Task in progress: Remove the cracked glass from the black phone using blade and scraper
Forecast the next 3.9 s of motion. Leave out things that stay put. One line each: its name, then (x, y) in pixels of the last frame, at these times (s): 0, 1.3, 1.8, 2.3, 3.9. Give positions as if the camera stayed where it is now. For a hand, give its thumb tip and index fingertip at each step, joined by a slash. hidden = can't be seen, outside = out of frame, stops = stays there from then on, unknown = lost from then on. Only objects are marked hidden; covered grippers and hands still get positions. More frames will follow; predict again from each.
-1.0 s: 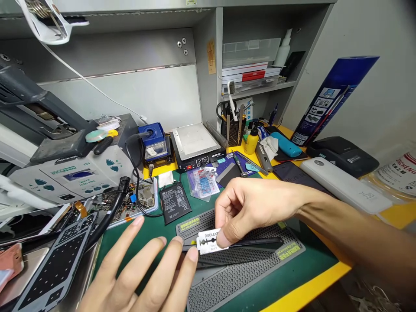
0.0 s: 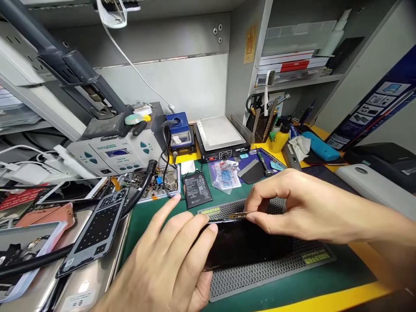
black phone with cracked glass: (246, 244) (237, 246) (240, 247) (241, 243) hidden
double-edged razor blade: (238, 216) (229, 220) (230, 219) (230, 217) hidden
left hand: (201, 256)/(214, 232) (205, 261)/(218, 231) (209, 264)/(223, 228) (207, 262)/(226, 226) unknown
right hand: (258, 221)/(253, 225) (249, 223)/(247, 230) (244, 227)/(246, 228) (244, 225)/(242, 224) (307, 224)/(304, 203)

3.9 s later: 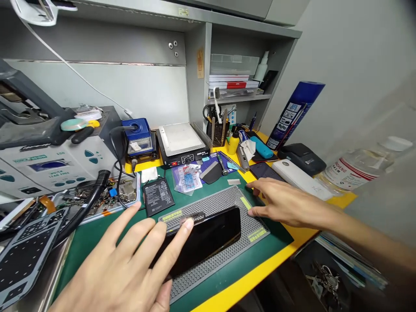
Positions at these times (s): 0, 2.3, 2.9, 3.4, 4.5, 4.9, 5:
double-edged razor blade: hidden (208, 222) (202, 219) (205, 220) (199, 209) (197, 218) (196, 223)
thin clear plastic sheet: (250, 198) (237, 225) (241, 224) (244, 222) (236, 198) (249, 211) (251, 216)
right hand: (250, 209)/(250, 193) (253, 218)/(265, 227) (255, 216)/(270, 227) (257, 217)/(263, 228) (247, 206)/(237, 209) (251, 212)/(241, 220) unknown

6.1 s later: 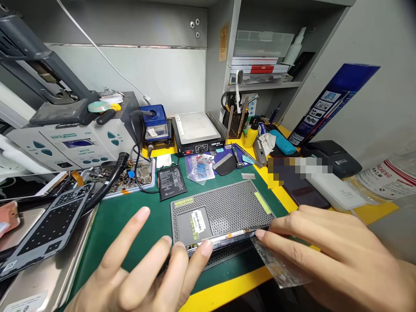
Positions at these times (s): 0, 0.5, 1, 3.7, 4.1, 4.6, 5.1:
black phone with cracked glass: (224, 242) (222, 241) (223, 229) (210, 233) stops
thin clear plastic sheet: (280, 263) (268, 275) (289, 205) hidden hidden hidden hidden
light blue plastic scraper: (247, 159) (247, 159) (247, 159) (251, 158) (216, 182) (193, 204) (192, 205)
left hand: (169, 257)/(195, 260) (176, 250)/(205, 251) (175, 258)/(201, 240) (174, 252)/(180, 225) (174, 256)/(178, 225) (180, 258)/(177, 228) (178, 256)/(175, 228)
right hand: (288, 253)/(258, 238) (280, 262)/(248, 244) (283, 211)/(263, 186) (251, 164)/(249, 162) (214, 186)/(217, 187) (192, 206)/(194, 211) (195, 206)/(197, 211)

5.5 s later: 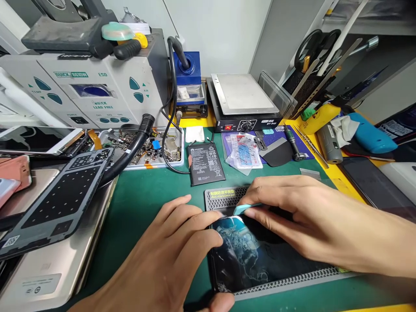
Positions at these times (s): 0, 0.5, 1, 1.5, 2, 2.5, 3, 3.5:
black phone with cracked glass: (268, 254) (266, 256) (270, 260) (269, 264) (273, 264) (280, 274) hidden hidden
light blue plastic scraper: (242, 209) (239, 215) (240, 216) (241, 219) (249, 217) (260, 230) (270, 246) (260, 230)
left hand: (218, 276)/(221, 248) (218, 277)/(208, 280) (217, 278)/(204, 289) (213, 279)/(205, 297) (217, 279)/(207, 296) (214, 268)/(231, 267) unknown
right hand: (252, 216)/(260, 225) (260, 230)/(251, 234) (255, 222)/(253, 231) (261, 228)/(263, 241) (257, 221)/(257, 230) (275, 242)/(259, 245) (282, 265)/(267, 257) (274, 237)/(260, 242)

